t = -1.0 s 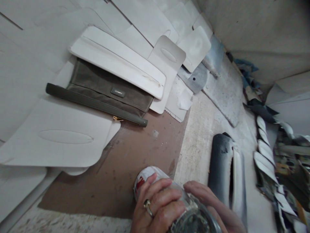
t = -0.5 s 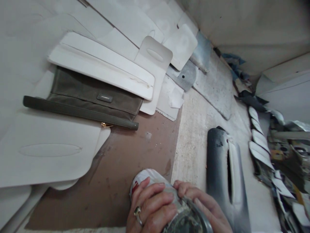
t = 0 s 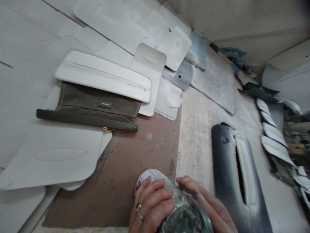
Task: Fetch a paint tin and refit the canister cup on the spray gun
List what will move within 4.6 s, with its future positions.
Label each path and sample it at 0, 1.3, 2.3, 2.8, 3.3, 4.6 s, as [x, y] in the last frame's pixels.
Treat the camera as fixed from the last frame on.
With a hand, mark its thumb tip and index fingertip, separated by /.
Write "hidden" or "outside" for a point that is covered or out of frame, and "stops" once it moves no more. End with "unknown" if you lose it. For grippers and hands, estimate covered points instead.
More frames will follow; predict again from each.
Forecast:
metal spray gun with canister cup: [185, 217] outside outside outside outside outside
left hand: outside/[172, 205] outside/[170, 222] outside outside outside outside

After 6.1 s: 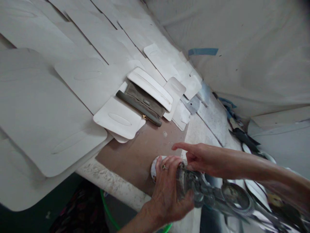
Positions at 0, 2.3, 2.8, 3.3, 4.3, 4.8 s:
metal spray gun with canister cup: [211, 191] [194, 171] [193, 174] [207, 186] [212, 180] [219, 187]
left hand: [196, 191]/[184, 162] [187, 175]/[190, 161] [194, 189]/[191, 154] [198, 189]/[184, 155] [192, 200]/[207, 189] [196, 206]/[213, 200]

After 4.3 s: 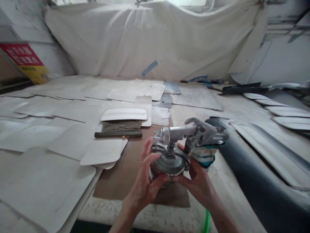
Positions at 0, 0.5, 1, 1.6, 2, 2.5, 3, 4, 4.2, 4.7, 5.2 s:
left hand: [165, 176]/[160, 156] [168, 178]/[170, 161] [160, 166]/[152, 145] [174, 176]/[147, 143] [181, 176]/[155, 145] [177, 175]/[151, 148] [172, 176]/[147, 146] [163, 166]/[154, 141] [170, 157]/[163, 143] [167, 156]/[160, 149] [165, 154]/[152, 140]
right hand: [171, 173]/[177, 148] [181, 174]/[179, 147] [184, 176]/[180, 144] [177, 175]/[176, 147] [173, 173]/[177, 150] [173, 175]/[177, 150] [173, 173]/[176, 151] [178, 172]/[177, 152] [177, 168]/[175, 151] [177, 174]/[179, 152] [195, 172]/[204, 159]

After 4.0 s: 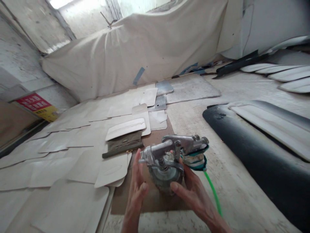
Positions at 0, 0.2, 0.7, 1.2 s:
left hand: [150, 183]/[146, 156] [159, 170]/[155, 155] [158, 169]/[153, 161] [157, 167]/[146, 154]
right hand: [167, 183]/[169, 161] [168, 178]/[169, 160] [170, 184]/[172, 160] [189, 177]/[191, 165]

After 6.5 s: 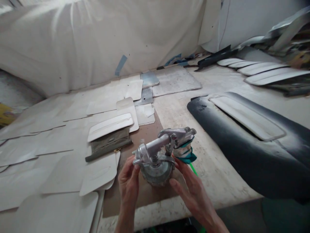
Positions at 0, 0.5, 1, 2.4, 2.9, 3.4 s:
metal spray gun with canister cup: [159, 155] [159, 155] [161, 158] [159, 161] [153, 166] [156, 165]
left hand: [138, 164]/[138, 160] [149, 181]/[144, 158] [152, 181]/[148, 163] [164, 203]/[137, 161] [160, 199]/[137, 163] [160, 195]/[137, 162]
right hand: [170, 181]/[171, 157] [163, 187]/[163, 151] [161, 186]/[161, 157] [157, 191]/[130, 157] [144, 171]/[126, 150] [180, 184]/[181, 168]

